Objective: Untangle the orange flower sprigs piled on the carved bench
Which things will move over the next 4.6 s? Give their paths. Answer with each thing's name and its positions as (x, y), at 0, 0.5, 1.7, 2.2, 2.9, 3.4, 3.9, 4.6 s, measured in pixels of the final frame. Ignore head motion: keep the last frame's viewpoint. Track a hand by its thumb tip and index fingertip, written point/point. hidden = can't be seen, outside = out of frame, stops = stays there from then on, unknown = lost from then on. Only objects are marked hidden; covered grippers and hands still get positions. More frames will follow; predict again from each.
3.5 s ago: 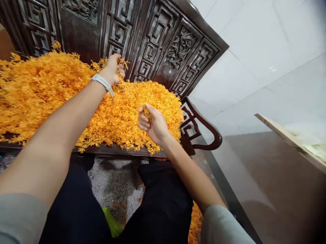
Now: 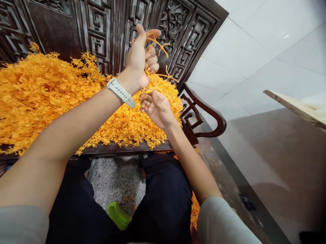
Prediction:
thin orange branched stem: (154, 45) (146, 58) (146, 77) (151, 73) (161, 82) hidden hidden hidden
left hand: (148, 13)/(162, 36) (139, 17)/(150, 50) (152, 69)/(155, 78) (154, 72)/(154, 77) (168, 75)/(165, 83) (141, 30)/(151, 58) (132, 78)/(127, 77) (86, 89)/(86, 88)
right hand: (150, 88)/(147, 97) (145, 97)/(144, 98) (148, 92)/(149, 100) (154, 97)/(154, 108) (154, 91)/(154, 89) (311, 137)/outside (158, 145)/(142, 129) (97, 100)/(98, 98)

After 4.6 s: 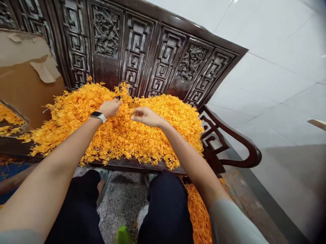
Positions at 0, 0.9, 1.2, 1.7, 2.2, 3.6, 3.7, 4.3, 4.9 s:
orange flower sprig: hidden hidden hidden hidden hidden (140, 130) (140, 132) (151, 145) (199, 162)
left hand: (119, 108)/(119, 106) (130, 111)/(132, 99) (128, 110)/(129, 100) (132, 107)/(135, 101) (130, 100)/(128, 103) unknown
right hand: (131, 118)/(130, 116) (143, 108)/(144, 108) (151, 116)/(152, 117) (138, 125)/(140, 126) (131, 112)/(132, 115) (136, 131)/(140, 138) (137, 132)/(141, 140) (147, 146)/(150, 155) (203, 164)/(205, 174)

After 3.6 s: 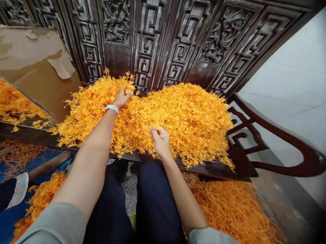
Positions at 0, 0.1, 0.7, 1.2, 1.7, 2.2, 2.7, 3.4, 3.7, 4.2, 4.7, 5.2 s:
orange flower sprig: (154, 126) (155, 128) (168, 144) (236, 173) outside (254, 120) (201, 130) (198, 142) (191, 138) (189, 132) (179, 133) (174, 123)
right hand: (151, 127)/(155, 135) (151, 129)/(155, 137) (163, 145)/(167, 155) (242, 177)/(245, 190) outside (313, 100)/(273, 114) (209, 122)/(218, 131) (196, 118)/(197, 129) (193, 115)/(192, 129) (194, 109)/(188, 126) (195, 113)/(199, 129) (236, 101)/(217, 108)

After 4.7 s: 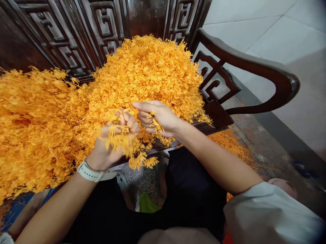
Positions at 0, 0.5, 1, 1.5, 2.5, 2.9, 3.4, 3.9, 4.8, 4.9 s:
orange flower sprig: (122, 139) (119, 119) (132, 122) (143, 115) (152, 140) (149, 141) (158, 142) (160, 145) (158, 139) (157, 139)
left hand: (125, 117)/(121, 121) (123, 108)/(123, 107) (144, 120)/(137, 103) (149, 127)/(136, 112) (147, 114)/(142, 121) (148, 120)/(143, 119) (138, 118)/(146, 116) (129, 114)/(140, 113) (135, 118)/(143, 105) (133, 119)/(142, 105)
right hand: (130, 100)/(150, 117) (185, 50)/(168, 71) (132, 108)/(137, 108) (146, 90)/(151, 91) (143, 89)/(143, 106) (141, 86)/(142, 109) (145, 85)/(149, 112) (142, 82)/(144, 108) (139, 83)/(142, 103) (139, 84)/(146, 105)

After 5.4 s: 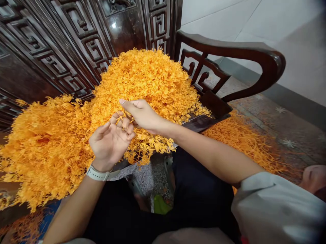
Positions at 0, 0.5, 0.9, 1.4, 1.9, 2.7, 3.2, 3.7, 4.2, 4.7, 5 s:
orange flower sprig: (143, 140) (146, 141) (149, 143) (147, 143) (149, 146) (145, 146) (144, 148) (146, 152) (145, 150) (122, 158) (124, 149)
left hand: (110, 119)/(120, 115) (114, 115)/(122, 118) (117, 125)/(118, 119) (117, 126)/(117, 118) (118, 123)/(118, 122) (131, 143)/(121, 125) (112, 132)/(121, 125) (117, 120)/(118, 130) (117, 122)/(113, 134) (111, 125)/(101, 133) (109, 120)/(104, 125)
right hand: (116, 97)/(123, 115) (116, 103)/(120, 119) (117, 106)/(122, 120) (112, 108)/(121, 121) (115, 108)/(123, 122) (111, 109)/(123, 126) (113, 110)/(121, 123) (107, 112)/(120, 130) (108, 109)/(128, 126) (113, 94)/(138, 110) (140, 61)/(140, 76)

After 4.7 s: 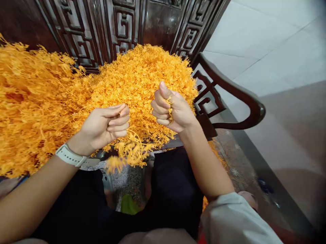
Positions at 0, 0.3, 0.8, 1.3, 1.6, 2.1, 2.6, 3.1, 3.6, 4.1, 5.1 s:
orange flower sprig: (130, 147) (132, 139) (127, 133) (142, 110) (135, 106) (137, 133) (138, 139) (125, 132) (130, 113) (153, 114) (141, 127)
left hand: (127, 109)/(116, 113) (123, 103)/(120, 106) (99, 86)/(96, 89) (133, 108)/(127, 91) (141, 111)/(134, 108) (145, 113)/(143, 112) (146, 117)/(135, 119) (139, 107)/(136, 107) (134, 89)/(126, 89) (124, 80)/(136, 94) (153, 66)/(146, 85)
right hand: (157, 78)/(166, 105) (182, 58)/(168, 73) (157, 92)/(145, 96) (156, 84)/(158, 86) (143, 96)/(146, 92) (143, 84)/(148, 103) (132, 87)/(141, 110) (174, 51)/(169, 49) (139, 83)/(130, 82) (155, 78)/(156, 81) (149, 80)/(154, 96)

